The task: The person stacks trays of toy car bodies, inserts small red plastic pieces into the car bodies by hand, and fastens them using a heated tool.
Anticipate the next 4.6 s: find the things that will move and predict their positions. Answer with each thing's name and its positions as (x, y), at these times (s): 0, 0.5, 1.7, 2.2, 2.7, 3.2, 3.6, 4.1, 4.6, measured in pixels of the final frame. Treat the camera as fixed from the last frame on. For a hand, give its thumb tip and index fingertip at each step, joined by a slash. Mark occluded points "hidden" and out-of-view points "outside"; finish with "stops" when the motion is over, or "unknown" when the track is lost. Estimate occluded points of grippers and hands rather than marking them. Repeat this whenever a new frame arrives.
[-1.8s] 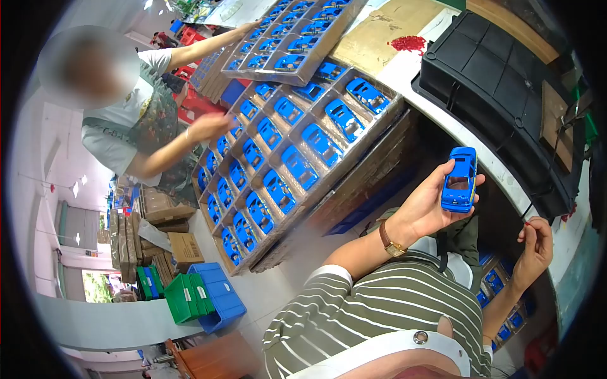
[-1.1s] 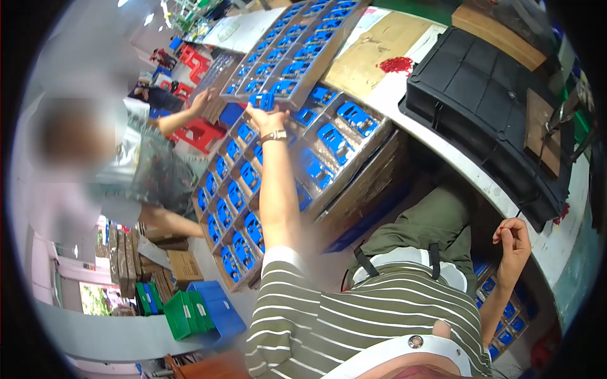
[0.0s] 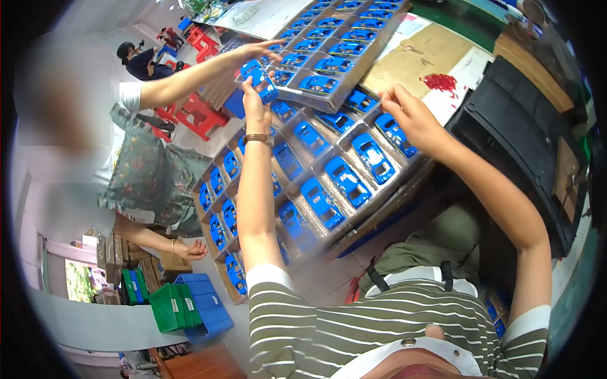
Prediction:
blue toy car body: (258, 81) (247, 86) (235, 84) (244, 91) (246, 84) (240, 82) (257, 83) (305, 66) (340, 57)
tray of blue car bodies: (327, 47) (320, 42) (324, 33) (329, 39) (338, 38) (343, 38) (344, 39) (359, 38) (368, 33)
left hand: (247, 78)/(261, 73) (238, 80)/(249, 77) (221, 84)/(233, 72) (233, 89)/(247, 78) (237, 81)/(247, 78) (229, 79)/(242, 74) (245, 79)/(256, 75) (292, 62)/(306, 58) (331, 51)/(342, 49)
right hand: (388, 102)/(386, 102) (366, 68)/(368, 72) (381, 38)/(381, 47) (389, 38)/(387, 41) (412, 35)/(409, 40) (426, 32)/(422, 37) (417, 17)/(413, 23) (427, 15)/(429, 20) (440, 1)/(440, 4)

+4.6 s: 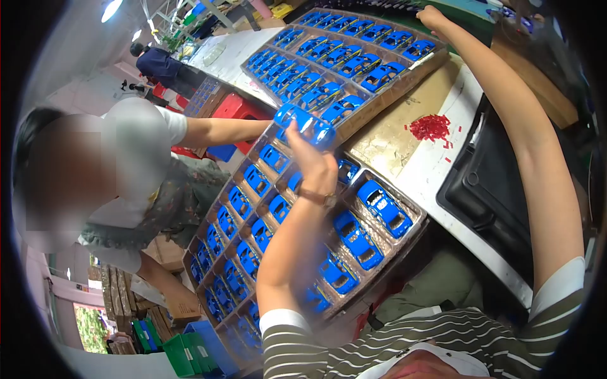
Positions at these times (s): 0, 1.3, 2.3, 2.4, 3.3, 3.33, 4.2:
blue toy car body: (304, 127) (543, 287) (547, 299) (545, 304) (503, 359) (502, 357) (500, 347)
left hand: (292, 122)/(306, 115) (547, 269)/(553, 274) (552, 285)/(556, 285) (548, 290)/(554, 291) (518, 342)/(513, 352) (517, 340)/(513, 349) (513, 331)/(511, 340)
right hand: (419, 16)/(419, 18) (545, 331)/(551, 325) (551, 319)/(557, 317) (546, 329)/(556, 323) (531, 331)/(532, 330) (532, 330)/(533, 328) (531, 335)/(530, 335)

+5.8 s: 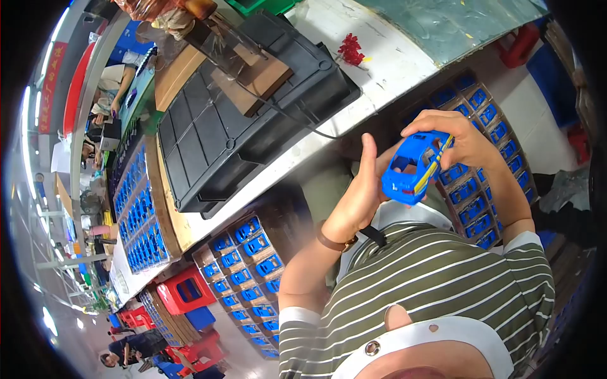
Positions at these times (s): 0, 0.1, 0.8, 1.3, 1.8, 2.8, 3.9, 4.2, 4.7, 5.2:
blue toy car body: (415, 167) (411, 154) (354, 95) (312, 58) (283, 41) stops
left hand: (362, 130)/(421, 145) (378, 186)/(368, 127) (299, 94)/(301, 81) (266, 83)/(289, 68) (245, 77)/(274, 62) (239, 72)/(273, 62) (240, 76)/(273, 65) (240, 76)/(273, 65) (237, 75)/(269, 65) (236, 76)/(268, 66)
right hand: (446, 179)/(408, 130) (442, 155)/(407, 122) (392, 137)/(384, 58) (323, 89)/(321, 11) (278, 65)/outside (276, 59)/outside (281, 85)/outside (278, 85)/outside (272, 89)/outside (282, 95)/outside

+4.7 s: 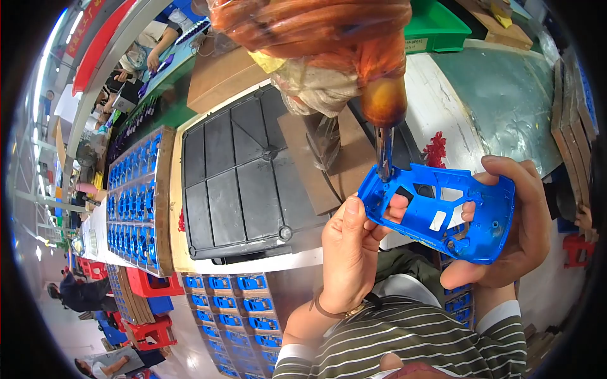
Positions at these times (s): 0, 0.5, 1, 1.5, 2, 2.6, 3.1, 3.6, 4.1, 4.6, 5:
blue toy car body: (437, 210) (437, 211) (434, 210) (427, 210) (435, 224) (411, 291) (379, 305) (342, 314) (352, 307) (375, 299) (395, 291)
small red plastic piece: hidden hidden hidden hidden hidden hidden hidden (350, 315) (369, 308) (387, 300) (402, 293)
left hand: (350, 198)/(388, 195) (348, 196)/(386, 193) (345, 194)/(387, 194) (346, 195)/(386, 194) (359, 204)/(400, 201) (373, 285)/(371, 240) (319, 349)/(305, 324) (180, 236)/(176, 231) (171, 241)/(174, 237) unknown
right hand: (420, 307)/(488, 160) (421, 309)/(489, 159) (425, 316)/(487, 162) (410, 301)/(478, 162) (416, 307)/(488, 185) (483, 307)/(453, 240) (395, 311)/(371, 283) (364, 337)/(343, 284) (370, 325)/(353, 284) unknown

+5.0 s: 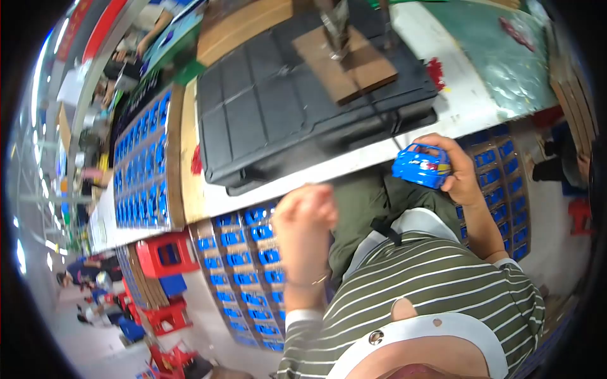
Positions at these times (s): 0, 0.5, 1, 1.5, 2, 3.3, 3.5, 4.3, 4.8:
blue toy car body: (422, 166) (418, 175) (416, 179) (413, 185) (409, 202) (417, 195) (424, 182) (434, 76) (429, 69)
small red plastic piece: (430, 167) (426, 176) (423, 177) (422, 185) (418, 199) (424, 176) hidden hidden hidden
small red plastic piece: hidden (360, 186) (356, 193) (374, 186) hidden hidden hidden hidden hidden
left hand: (305, 194)/(317, 190) (348, 189)/(359, 174) (352, 188)/(360, 188) (370, 193)/(368, 181) (380, 207)/(382, 201) (411, 216)/(395, 185) (405, 180)/(387, 154) (389, 71)/(401, 66) (382, 65)/(395, 59)
right hand: (447, 193)/(420, 138) (442, 200)/(419, 147) (439, 203)/(417, 151) (438, 210)/(412, 158) (439, 213)/(402, 179) (449, 197)/(401, 177) (481, 198)/(430, 137) (430, 99)/(440, 34) (426, 84)/(430, 22)

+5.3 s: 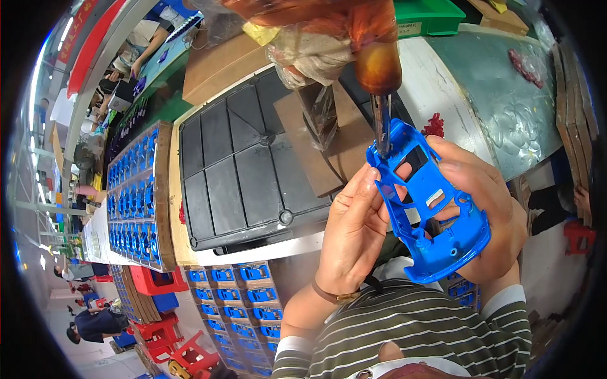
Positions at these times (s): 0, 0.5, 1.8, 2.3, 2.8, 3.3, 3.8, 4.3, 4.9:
blue toy car body: (427, 200) (426, 202) (427, 202) (427, 201) (426, 191) (445, 226) (410, 312) (271, 358) (228, 335)
left hand: (371, 173)/(390, 158) (369, 173)/(390, 158) (369, 172)/(389, 156) (369, 172)/(386, 156) (373, 168)/(389, 151) (403, 197)/(419, 181) (325, 275)/(363, 274) (227, 331)/(270, 321) (209, 350)/(215, 317)
right hand: (422, 225)/(442, 171) (419, 225)/(443, 177) (416, 221)/(447, 174) (420, 217)/(447, 175) (418, 219)/(444, 164) (441, 248)/(468, 218) (421, 331)/(447, 294) (289, 368)/(260, 376) (234, 342)/(240, 302)

